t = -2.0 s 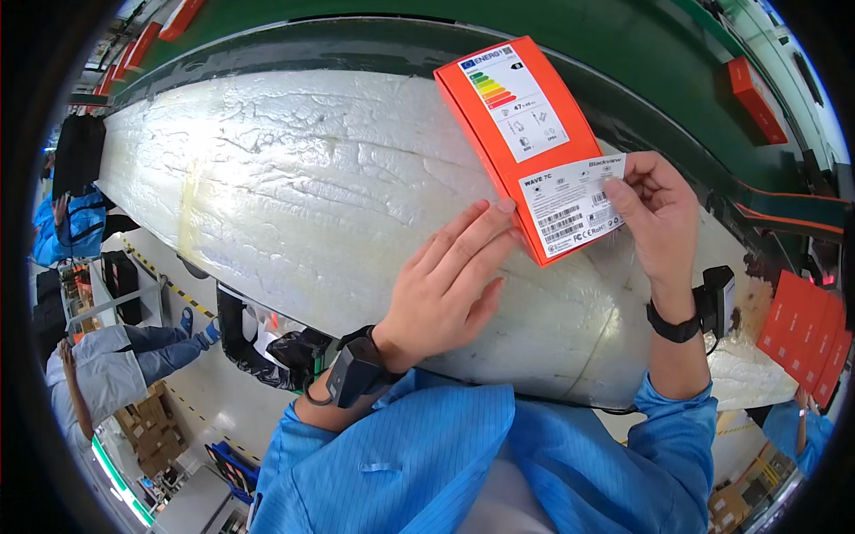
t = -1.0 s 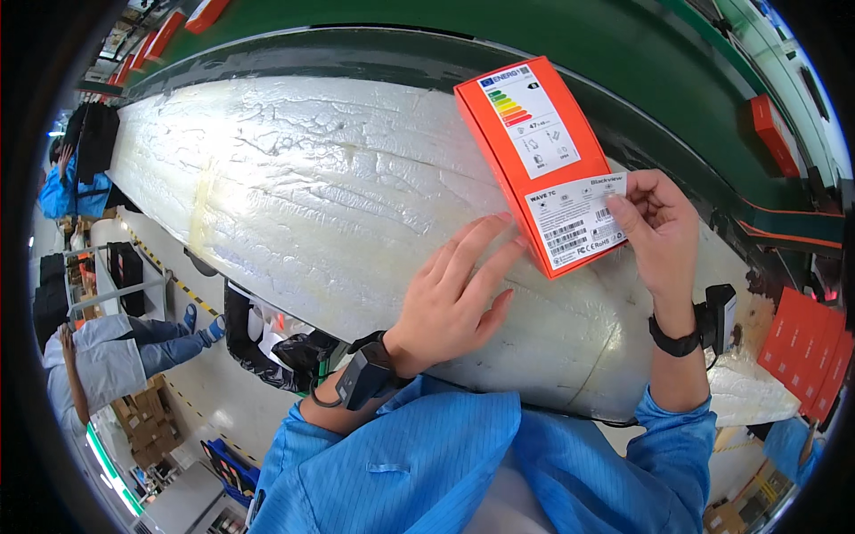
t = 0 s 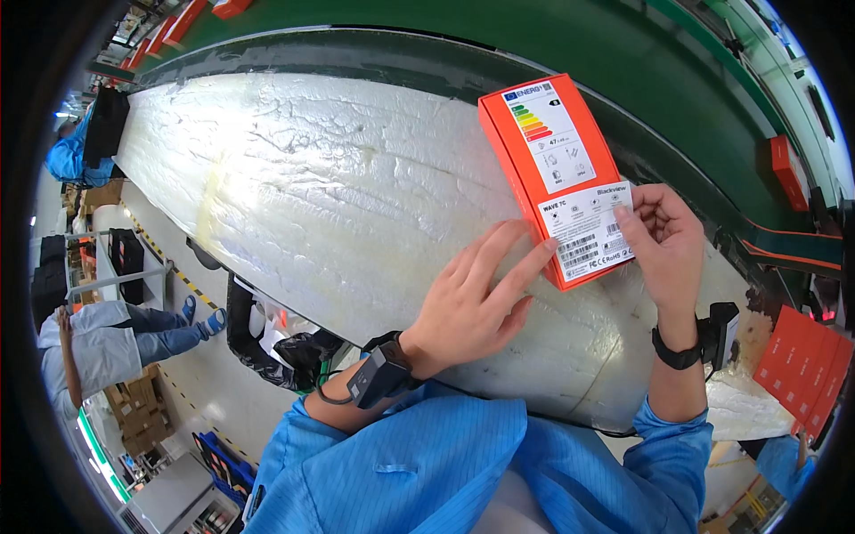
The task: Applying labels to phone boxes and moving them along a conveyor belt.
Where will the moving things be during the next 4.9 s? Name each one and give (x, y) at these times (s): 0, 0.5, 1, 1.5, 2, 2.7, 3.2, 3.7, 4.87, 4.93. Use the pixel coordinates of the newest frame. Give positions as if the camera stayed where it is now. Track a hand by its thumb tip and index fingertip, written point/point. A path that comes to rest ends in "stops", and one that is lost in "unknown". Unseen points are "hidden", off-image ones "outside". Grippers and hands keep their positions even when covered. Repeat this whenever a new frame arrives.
orange phone box: (554, 178) (556, 171) (623, 107) (661, 7) stops
orange phone box: (232, 7) (232, 7) (232, 7) (232, 7) (232, 7) (232, 7) outside outside (562, 201) (574, 198)
white barcode label: (589, 231) (594, 226) (676, 151) (689, 15) stops
white barcode label: hidden hidden hidden hidden outside outside outside outside (596, 296) (595, 339)
left hand: (517, 301)/(550, 242) (516, 284)/(566, 193) (612, 188)/(657, 124) (603, 44)/(602, 36) (595, 90)/(600, 60) (317, 34)/(290, 16) outside outside (543, 337)/(530, 259) (549, 343)/(536, 267)
right hand: (617, 210)/(623, 204) (675, 152)/(685, 135) (723, 154)/(713, 146) (706, 154)/(701, 149) (695, 156)/(688, 153) (676, 166)/(672, 163) (560, 178)/(559, 176) (562, 164)/(565, 164) (607, 279)/(610, 259) (616, 299)/(619, 276)

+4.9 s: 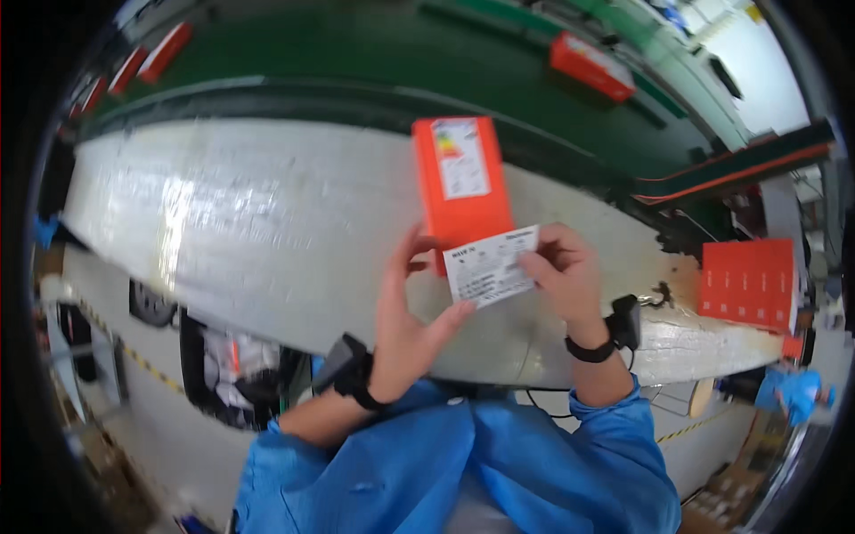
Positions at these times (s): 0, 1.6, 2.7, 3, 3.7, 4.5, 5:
orange phone box: (462, 190) (477, 199) (467, 206) (466, 209) (464, 207) (459, 206) (477, 197)
white barcode label: (492, 267) (569, 214) (485, 244) (488, 250) (479, 245) (472, 242) (514, 233)
left hand: (470, 303)/(442, 243) (169, 444)/(174, 456) (439, 305)/(422, 238) (436, 297)/(420, 230) (441, 298)/(442, 240) (435, 293)/(450, 237) (470, 258)/(530, 212)
right hand: (516, 257)/(516, 241) (594, 219)/(594, 208) (508, 228)/(513, 229) (507, 233)/(516, 233) (508, 234)/(515, 235) (500, 233)/(512, 227) (575, 192)/(571, 191)

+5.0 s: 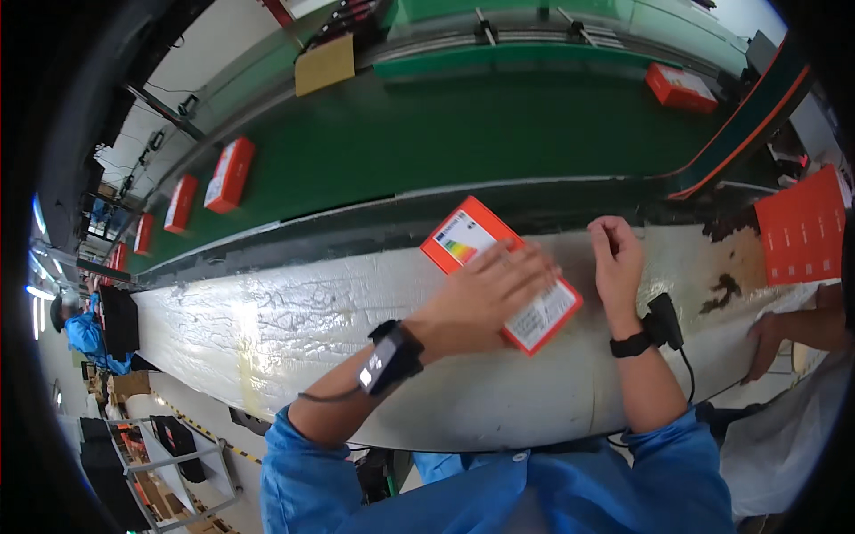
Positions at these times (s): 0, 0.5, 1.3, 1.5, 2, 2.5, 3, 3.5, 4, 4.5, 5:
orange phone box: (501, 274) (497, 68) (522, 140) stops
orange phone box: (228, 174) (228, 174) (245, 163) (245, 164) (375, 226) (456, 291) stops
white barcode label: (540, 312) (503, 63) (548, 57) stops
white barcode label: (215, 188) (215, 188) (227, 175) (226, 178) (354, 251) (463, 368) (440, 419) (448, 418) (423, 436) (557, 281) (450, 343)
left hand: (512, 335)/(556, 276) (508, 119)/(500, 109) (260, 187)/(212, 189) (251, 188)/(218, 185) (399, 287)/(344, 257) (463, 367)/(418, 335) (474, 393)/(471, 377) (480, 390)/(479, 372) (466, 395)/(462, 389) outside (445, 410)/(425, 371)
right hand: (601, 224)/(597, 225) (596, 221)/(595, 224) (606, 234)/(605, 239) (602, 231)/(602, 236) (525, 263)/(527, 259) (507, 332)/(516, 316) (496, 377)/(499, 368) (504, 367)/(500, 360) (496, 376)/(491, 361) (613, 251)/(626, 231) (505, 310)/(516, 291)

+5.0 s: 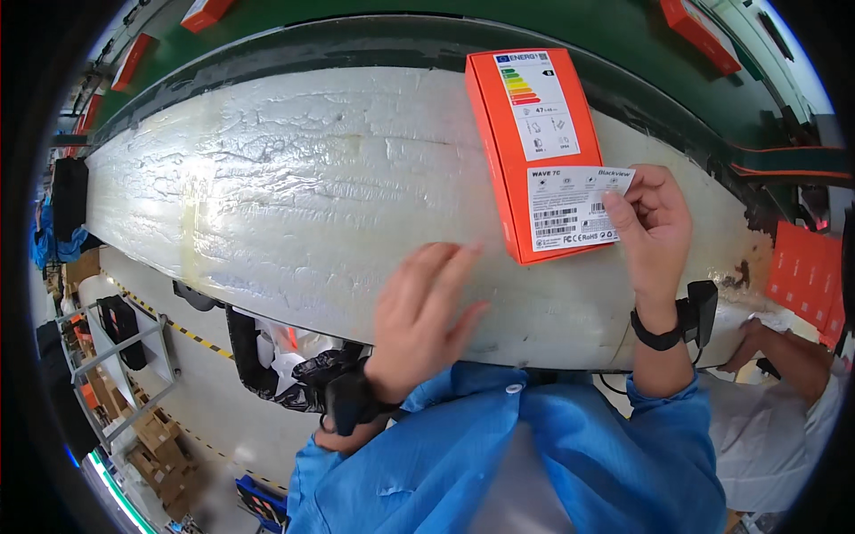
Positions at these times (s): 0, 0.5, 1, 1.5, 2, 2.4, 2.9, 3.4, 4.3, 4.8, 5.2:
orange phone box: (537, 154) (540, 153) (539, 154) (541, 150) (544, 150) (550, 137) (604, 73) outside (683, 13) stops
orange phone box: (207, 11) (207, 11) (207, 11) (207, 11) (207, 11) (207, 11) (207, 11) (207, 11) outside (539, 137) (535, 173)
white barcode label: (578, 207) (584, 221) (584, 222) (581, 217) (580, 215) (570, 198) (640, 99) outside (701, 16) stops
white barcode label: hidden hidden hidden hidden hidden outside outside outside outside (547, 213) (542, 307)
left hand: (469, 304)/(472, 244) (510, 301)/(506, 228) (511, 304)/(513, 231) (521, 300)/(531, 227) (521, 294)/(537, 222) (512, 274)/(529, 221) (559, 116)/(585, 64) (631, 27)/(624, 20) outside (543, 282)/(530, 216) (553, 314)/(548, 289)
right hand: (604, 193)/(618, 177) (603, 201)/(620, 184) (604, 202)/(620, 184) (604, 201)/(618, 184) (602, 201)/(615, 184) (545, 273)/(567, 184) (701, 172)/(690, 153) (675, 170)/(686, 155) (667, 166)/(672, 156) (584, 227)/(591, 208) (580, 303)/(579, 291)

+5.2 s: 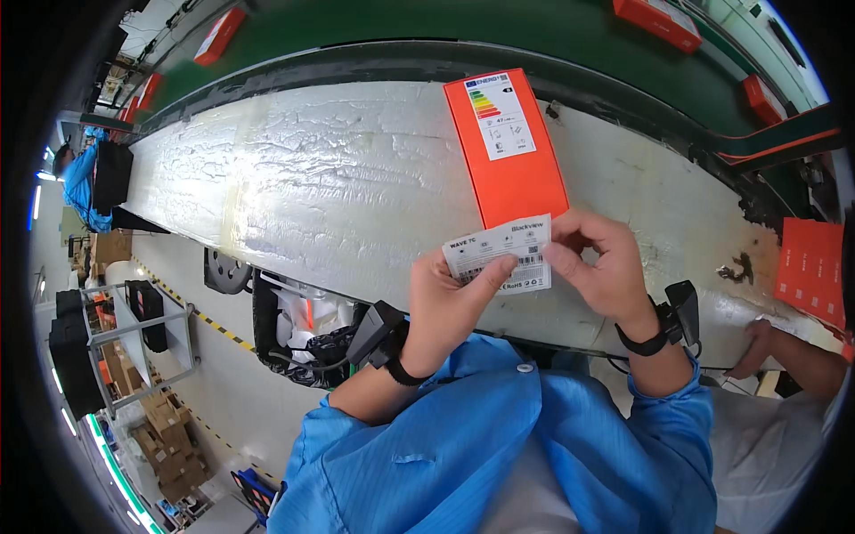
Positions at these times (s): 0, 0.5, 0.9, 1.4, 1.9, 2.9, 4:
white barcode label: (501, 256) (515, 280) (627, 214) (593, 190) (545, 210) (549, 215) (528, 202)
white label backing paper: hidden hidden (491, 279) (245, 346) hidden hidden hidden
left hand: (512, 264)/(510, 246) (525, 287)/(524, 268) (456, 303)/(427, 301) (220, 361)/(216, 361) (472, 277)/(479, 237) (483, 276)/(493, 224) (470, 249)/(497, 186)
right hand: (539, 258)/(539, 248) (526, 274)/(511, 269) (658, 206)/(654, 203) (617, 172)/(618, 164) (563, 183)/(570, 182) (566, 188)/(575, 188) (570, 212)/(584, 159)

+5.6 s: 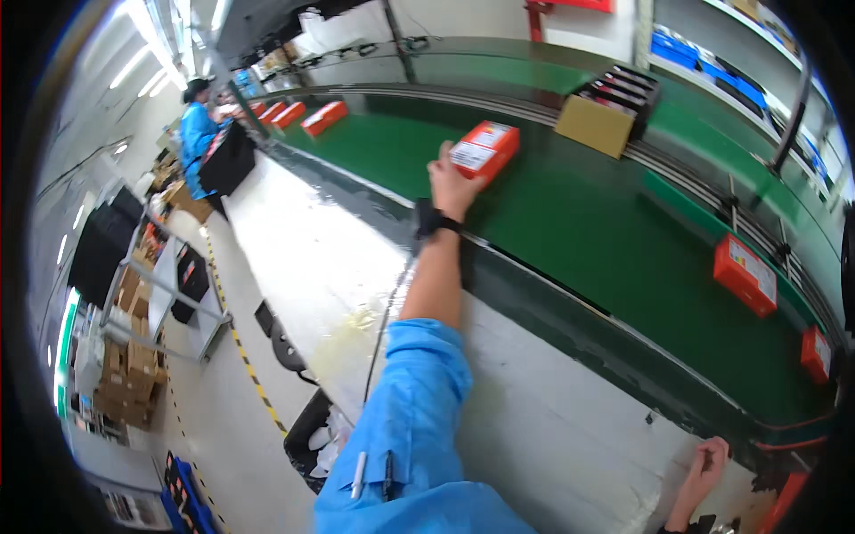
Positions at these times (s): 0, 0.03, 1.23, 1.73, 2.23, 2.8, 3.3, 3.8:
orange phone box: (484, 152) (486, 155) (617, 475) (617, 486) (617, 486) (617, 486) (613, 490) (612, 491)
white barcode label: (470, 156) (473, 158) (557, 506) outside (573, 533) (692, 497) (611, 514) (611, 513)
left hand: (480, 180)/(445, 143) (486, 181)/(451, 144) (538, 470)/(553, 435) (573, 519)/(582, 498) (576, 525)/(581, 510) (307, 466)/(300, 457) (547, 528)/(556, 513) (557, 533)/(560, 515)
right hand: (701, 453)/(701, 453) (701, 452)/(701, 453) (626, 494)/(639, 480) (612, 522)/(614, 511) (596, 519)/(592, 515) (711, 496)/(718, 487) (635, 513)/(640, 512) (634, 512)/(641, 509)

